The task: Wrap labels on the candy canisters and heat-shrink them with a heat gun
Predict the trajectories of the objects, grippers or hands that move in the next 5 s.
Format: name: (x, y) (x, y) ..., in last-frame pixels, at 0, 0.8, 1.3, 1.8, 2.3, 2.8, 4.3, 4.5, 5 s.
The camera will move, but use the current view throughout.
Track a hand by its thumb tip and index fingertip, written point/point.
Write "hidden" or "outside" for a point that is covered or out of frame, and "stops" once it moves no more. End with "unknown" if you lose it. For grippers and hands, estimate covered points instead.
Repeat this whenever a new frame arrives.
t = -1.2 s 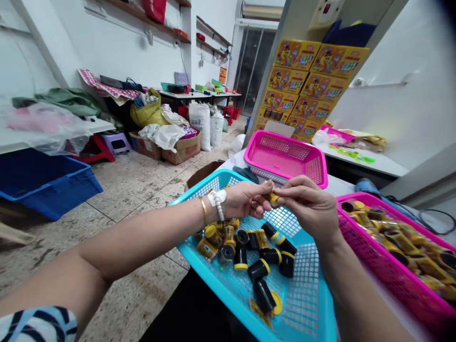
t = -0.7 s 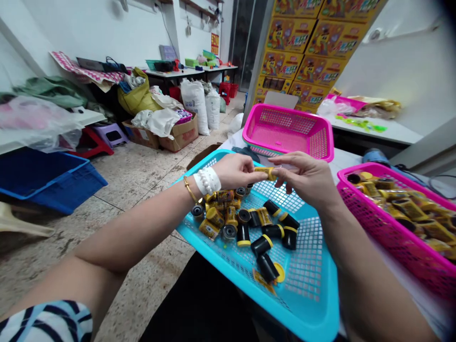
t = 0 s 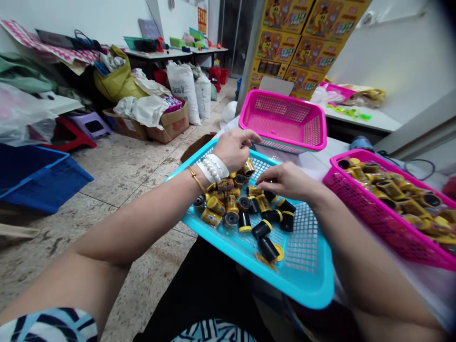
turquoise plastic basket: (255, 223) (255, 223) (255, 223) (246, 212) (252, 203) stops
black canister with yellow lid: (269, 195) hidden hidden (334, 257) (330, 250) hidden hidden hidden hidden
yellow printed label sleeve: (266, 263) (266, 263) (266, 263) (277, 271) (294, 268) (264, 290) (255, 283) (251, 283) (252, 277)
left hand: (244, 147)/(260, 142) (244, 146)/(261, 139) (271, 166)/(277, 167) (287, 327)/(274, 283) (303, 286)/(291, 269) (268, 290)/(259, 302) (252, 296)/(252, 287) (248, 293)/(246, 283) (248, 285)/(249, 283)

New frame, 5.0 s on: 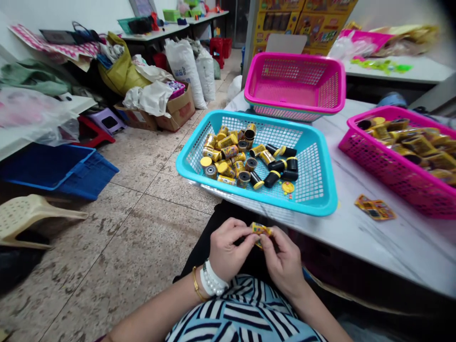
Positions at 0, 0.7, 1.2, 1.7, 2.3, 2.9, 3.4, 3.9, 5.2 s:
black canister with yellow lid: hidden (335, 205) (287, 239) (284, 236) (280, 238) (275, 246) (263, 244) (263, 247) (256, 249)
yellow printed label sleeve: (261, 233) (262, 237) (270, 236) (271, 232) (269, 235) (265, 241) (261, 243) (262, 246) (255, 248)
left hand: (256, 235)/(257, 233) (265, 235)/(262, 239) (272, 232)/(269, 233) (273, 226)/(270, 232) (269, 227)/(265, 237) (264, 235)/(261, 228) (276, 249)/(273, 242) (274, 248)/(274, 243) (272, 261)/(261, 255)
right hand: (263, 237)/(261, 243) (328, 208)/(331, 191) (293, 242)/(289, 231) (284, 241)/(292, 232) (281, 246)/(286, 234) (277, 255)/(286, 243) (276, 257)/(273, 243) (272, 259)/(274, 248) (278, 268)/(267, 256)

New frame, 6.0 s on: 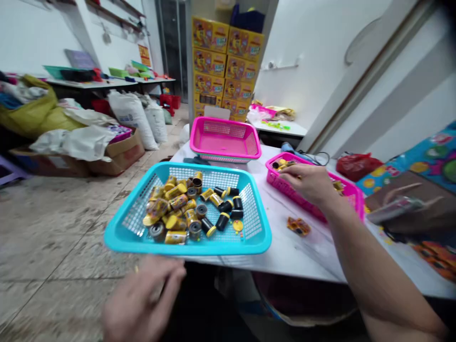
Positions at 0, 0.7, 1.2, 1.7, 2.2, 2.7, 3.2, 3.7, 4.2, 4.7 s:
yellow printed label sleeve: hidden hidden (296, 224) (297, 226) (294, 223) (273, 261) (248, 290) (231, 300) (225, 299) (214, 294)
left hand: (182, 268)/(183, 259) (144, 276)/(138, 268) (190, 305)/(186, 299) (192, 315)/(188, 310) (200, 308)/(196, 308) (236, 303)/(235, 300) (249, 297)/(244, 292) (223, 288)/(222, 296) (215, 304)/(218, 298) (212, 299)/(212, 299)
right hand: (281, 177)/(279, 176) (311, 229)/(309, 226) (306, 226)/(304, 226) (306, 227)/(304, 226) (293, 222)/(294, 222) (275, 256)/(280, 253) (251, 288)/(252, 290) (235, 291)/(237, 306) (230, 293)/(227, 301) (217, 299)/(217, 307)

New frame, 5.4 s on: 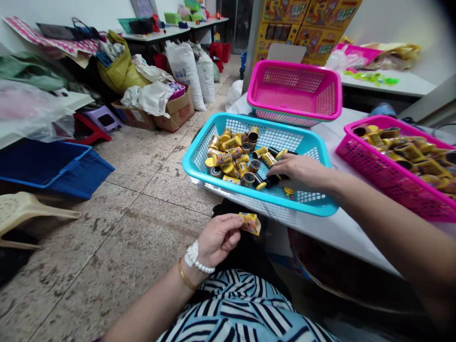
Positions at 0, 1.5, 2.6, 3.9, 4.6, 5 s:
black canister with yellow lid: hidden (272, 242) (263, 238) (261, 245) (256, 259) (253, 249)
yellow printed label sleeve: (250, 223) (262, 235) (261, 237) (259, 244) (255, 258) (252, 249)
left hand: (247, 220)/(248, 224) (256, 236)/(252, 218) (273, 241)/(271, 237) (263, 248)/(262, 242) (258, 241)/(254, 255) (253, 234)/(249, 249)

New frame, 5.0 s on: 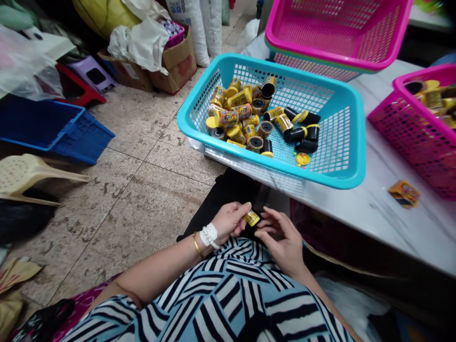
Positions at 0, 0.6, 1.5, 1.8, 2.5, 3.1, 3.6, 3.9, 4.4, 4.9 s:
black canister with yellow lid: (252, 218) (258, 220) (271, 235) (269, 243) (227, 207) (231, 204) (257, 212) (265, 214) (257, 215) (254, 219)
yellow printed label sleeve: (252, 218) (258, 220) (270, 234) (269, 241) (226, 207) (231, 203) (256, 211) (264, 211) (256, 214) (253, 218)
left hand: (254, 203)/(248, 217) (264, 222)/(262, 217) (285, 258)/(280, 238) (273, 250)/(267, 246) (218, 197)/(219, 206) (228, 197)/(229, 205) (261, 212)/(255, 209) (274, 217)/(269, 211) (264, 220)/(262, 211) (255, 209)/(254, 216)
right hand: (258, 230)/(261, 214) (264, 229)/(265, 215) (289, 253)/(277, 249) (283, 269)/(273, 248) (222, 211)/(223, 201) (232, 211)/(231, 200) (258, 222)/(261, 213) (270, 220)/(268, 216) (264, 218)/(262, 215) (258, 220)/(257, 217)

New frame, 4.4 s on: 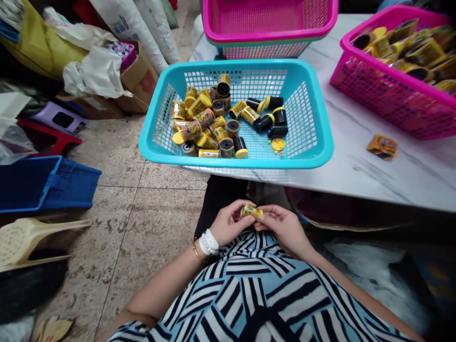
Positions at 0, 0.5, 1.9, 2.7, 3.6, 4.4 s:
black canister with yellow lid: (253, 213) (251, 217) (251, 146) stops
yellow printed label sleeve: (252, 212) (250, 216) (251, 146) stops
small stack of yellow label sleeves: (383, 146) (383, 146) hidden (383, 148) (334, 163) (332, 164)
left hand: (257, 218)/(255, 208) (247, 209)/(250, 215) (238, 208)/(238, 216) (271, 206)/(265, 213) (321, 183)/(326, 169) (327, 188)/(333, 171)
right hand: (257, 216)/(257, 212) (253, 218)/(253, 215) (347, 104)/(338, 103) (367, 151)/(375, 149) (342, 170)/(335, 160) (342, 166)/(336, 168)

